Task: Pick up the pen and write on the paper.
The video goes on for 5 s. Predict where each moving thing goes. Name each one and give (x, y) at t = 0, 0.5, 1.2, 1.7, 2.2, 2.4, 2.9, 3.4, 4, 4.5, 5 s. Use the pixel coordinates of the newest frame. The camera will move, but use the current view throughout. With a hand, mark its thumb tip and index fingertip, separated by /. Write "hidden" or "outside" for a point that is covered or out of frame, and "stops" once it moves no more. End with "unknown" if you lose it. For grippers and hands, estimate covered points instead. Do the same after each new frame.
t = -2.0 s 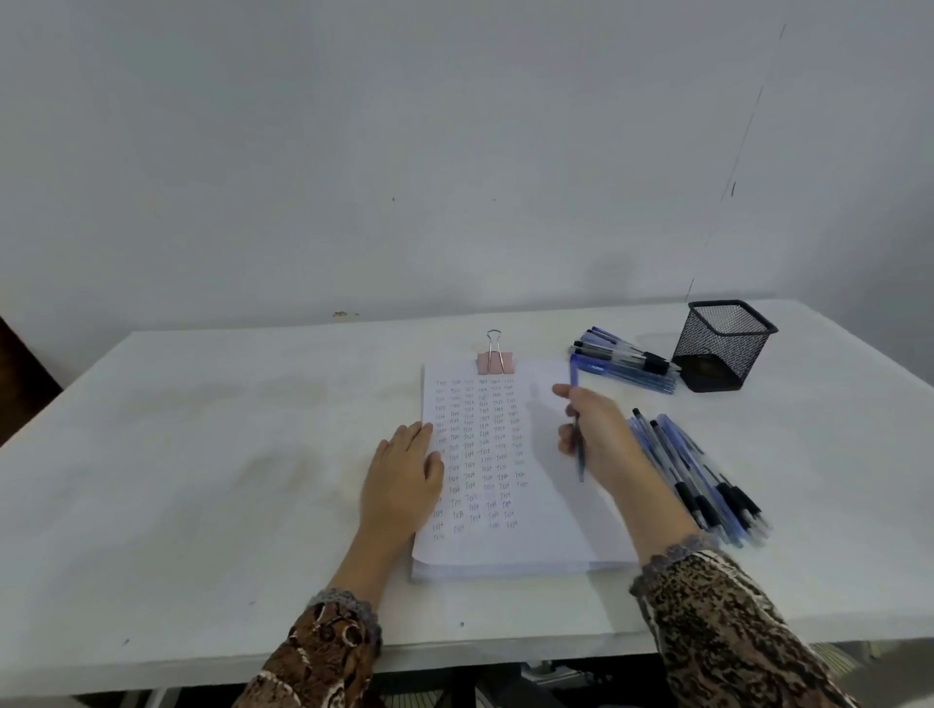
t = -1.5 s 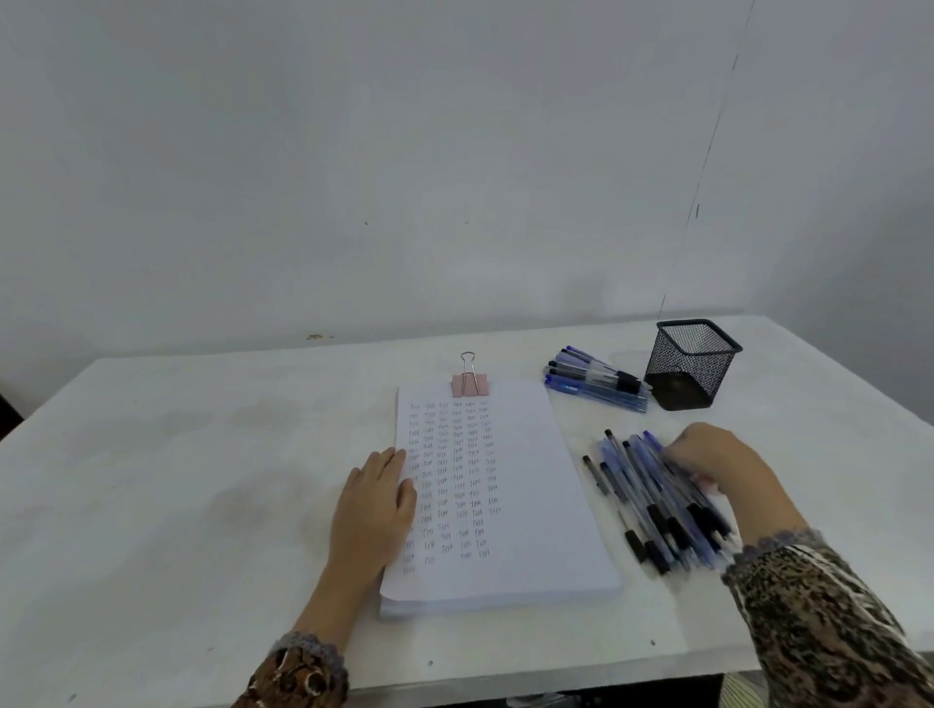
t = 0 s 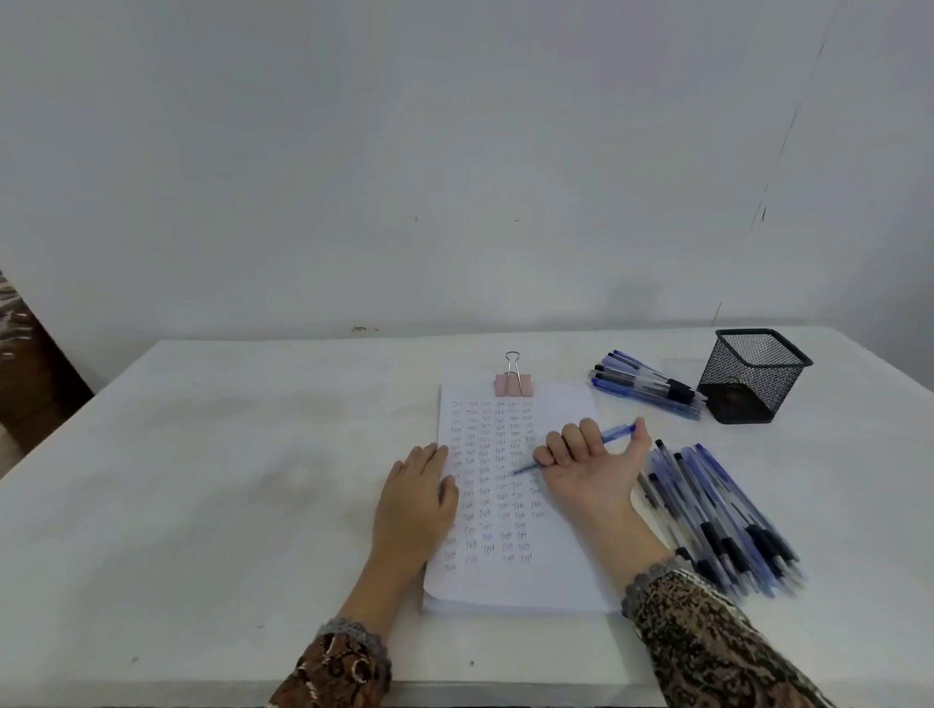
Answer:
blue retractable pen: (575, 450) (572, 460) (593, 483) (587, 484) (591, 481) (591, 480) (593, 480) (592, 466) (571, 475) (725, 455) (736, 499)
right hand: (634, 413)/(598, 455) (598, 411)/(575, 426) (554, 500)/(587, 494) (548, 502)/(581, 499) (552, 500)/(585, 498) (552, 497)/(585, 494) (558, 495)/(587, 497) (609, 433)/(583, 447) (573, 451)/(560, 450) (706, 432)/(704, 425) (710, 484)/(715, 478)

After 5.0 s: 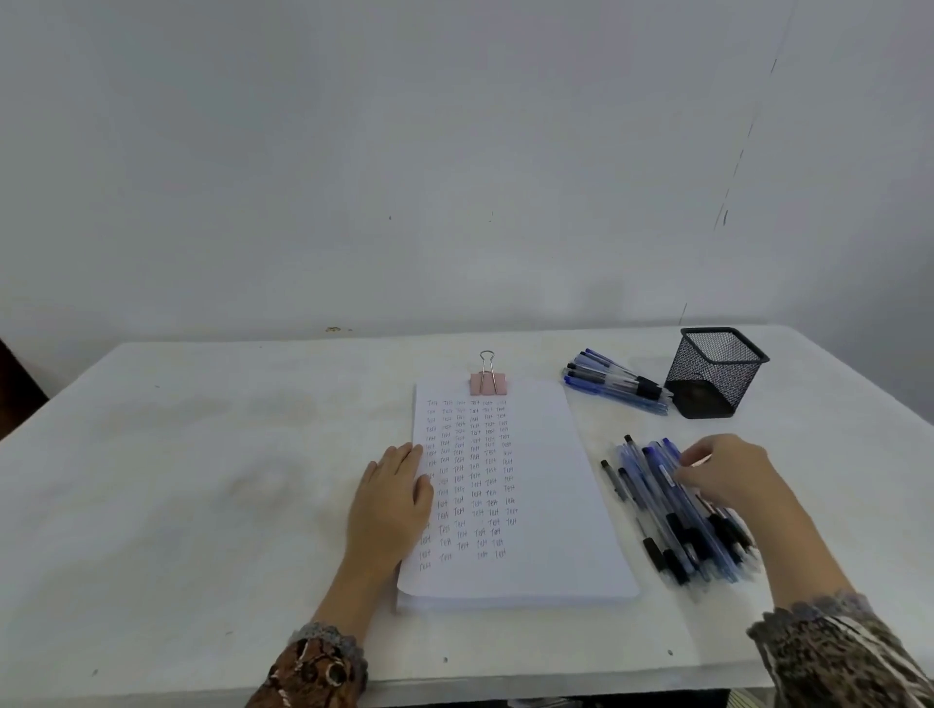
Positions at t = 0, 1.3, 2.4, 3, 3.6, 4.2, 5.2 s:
blue retractable pen: hidden (609, 359) (536, 466) (549, 492) (549, 493) (548, 490) (545, 474)
left hand: (426, 474)/(417, 443) (420, 478)/(419, 463) (420, 469)/(416, 435) stops
right hand: (676, 476)/(680, 471) (607, 341)/(593, 338) (521, 448)/(517, 457) (521, 505)/(550, 504) (523, 503)/(551, 505) (525, 502)/(553, 502) (551, 437)/(543, 442)

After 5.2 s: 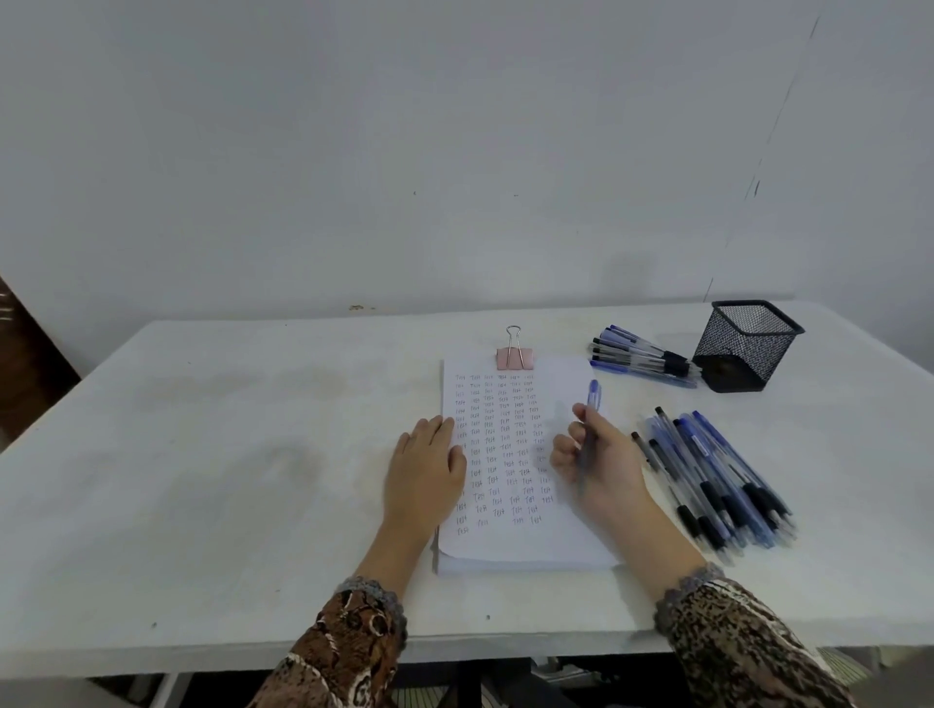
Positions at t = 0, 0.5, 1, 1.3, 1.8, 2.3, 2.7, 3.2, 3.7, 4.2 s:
blue retractable pen: (588, 436) (566, 444) (735, 434) (745, 466) stops
blue retractable pen: (642, 374) (642, 374) (642, 374) (642, 374) (642, 374) (642, 374) (628, 361) (638, 314) (594, 429) (589, 434)
right hand: (584, 408)/(576, 411) (574, 414)/(559, 414) (715, 416)/(714, 414) (736, 439)/(735, 446) (693, 377)/(686, 380) (638, 368)/(627, 373) (639, 360)/(630, 366) (637, 313)/(627, 313) (642, 408)/(610, 445) (592, 410)/(566, 429)

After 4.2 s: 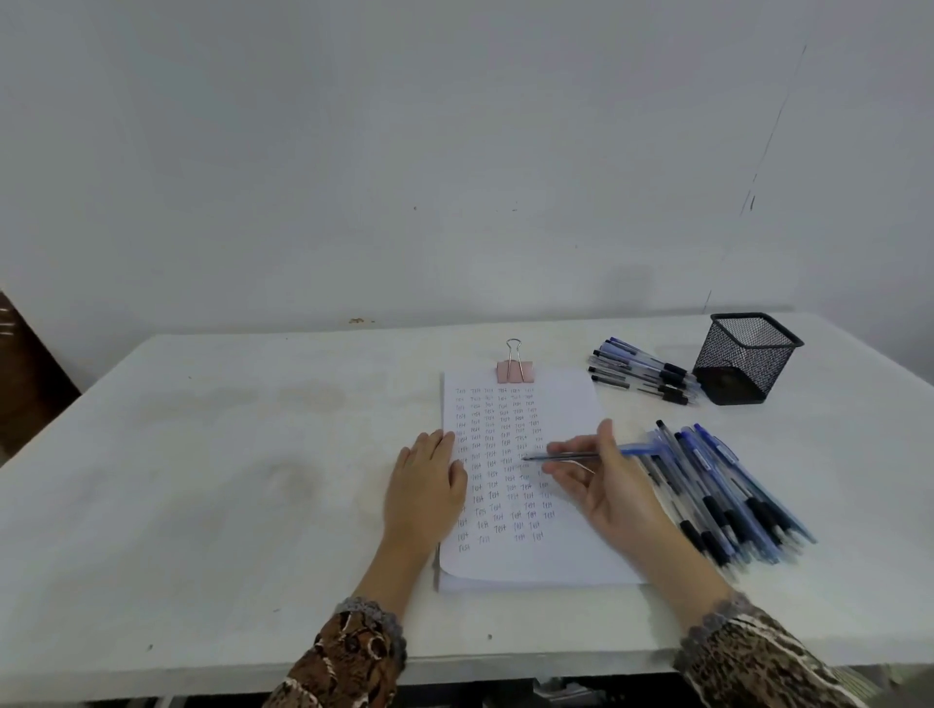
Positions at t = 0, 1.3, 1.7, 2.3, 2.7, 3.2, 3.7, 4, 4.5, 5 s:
blue retractable pen: (591, 454) (602, 480) (603, 477) (604, 475) (597, 464) (563, 465) (701, 420) (745, 481) stops
left hand: (454, 451)/(450, 421) (454, 454)/(449, 425) (454, 453)/(451, 425) (454, 455)/(450, 426) (453, 455)/(449, 425) (453, 455)/(450, 427) (453, 453)/(450, 423) (454, 452)/(447, 422) (453, 437)/(447, 413) (458, 425)/(451, 401)
right hand: (593, 424)/(567, 444) (563, 494)/(593, 496) (563, 492)/(597, 494) (567, 490)/(600, 493) (607, 416)/(580, 438) (566, 430)/(556, 426) (684, 400)/(678, 388) (734, 463)/(727, 452) (678, 380)/(673, 383) (622, 394)/(625, 387)

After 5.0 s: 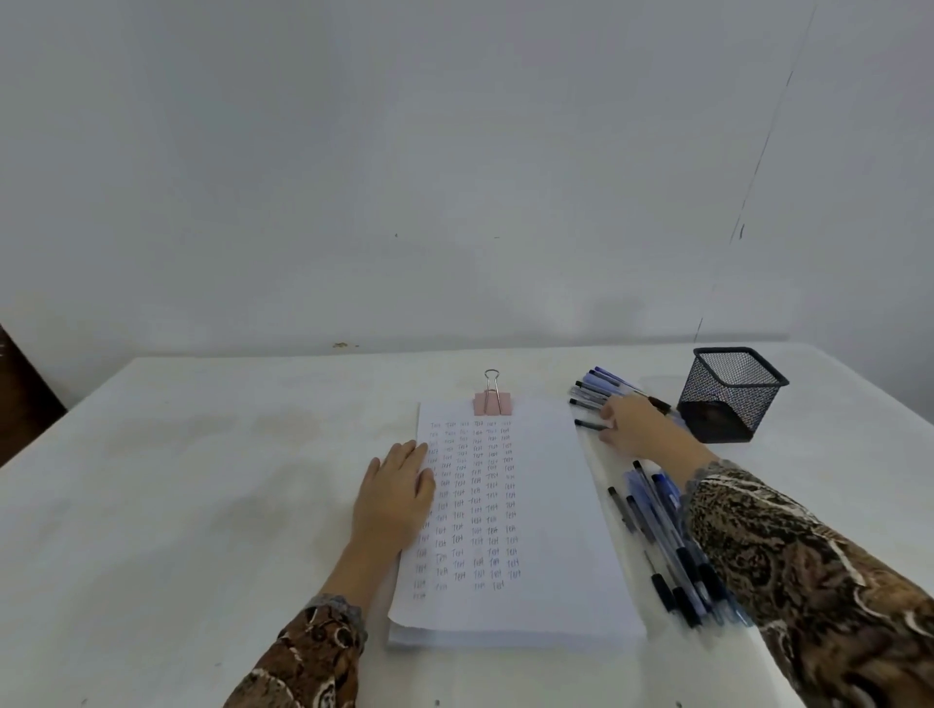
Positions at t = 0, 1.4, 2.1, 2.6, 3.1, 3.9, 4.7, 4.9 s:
clear pen with black grip: (620, 413) (568, 393) (557, 394) (558, 395) (562, 394) (561, 395) (541, 418) (524, 429)
right hand: (602, 429)/(607, 421) (546, 385)/(559, 386) (525, 409)/(541, 399) (526, 410)/(545, 403) (531, 409)/(550, 404) (534, 409)/(553, 405) (547, 393)/(529, 392) (529, 405)/(514, 406)

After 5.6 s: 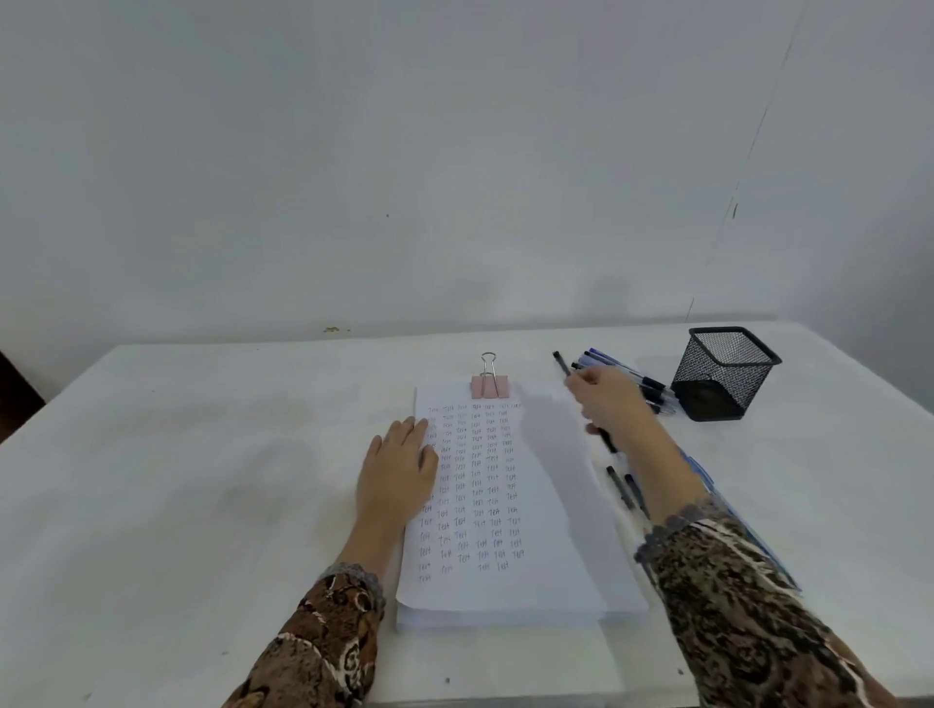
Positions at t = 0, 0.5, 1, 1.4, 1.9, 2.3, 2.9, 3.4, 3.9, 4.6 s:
clear pen with black grip: (587, 404) (701, 499) hidden hidden hidden hidden hidden hidden hidden hidden
clear pen with black grip: (609, 391) (609, 391) (609, 391) (611, 390) (561, 383) (550, 388) (560, 374) (551, 377) stops
right hand: (571, 377)/(566, 386) (669, 454)/(696, 466) (608, 391)/(595, 399) (612, 377)/(601, 377) (622, 359)/(586, 392) (613, 363)/(577, 393) (531, 392)/(549, 386) (526, 402)/(548, 393) stops

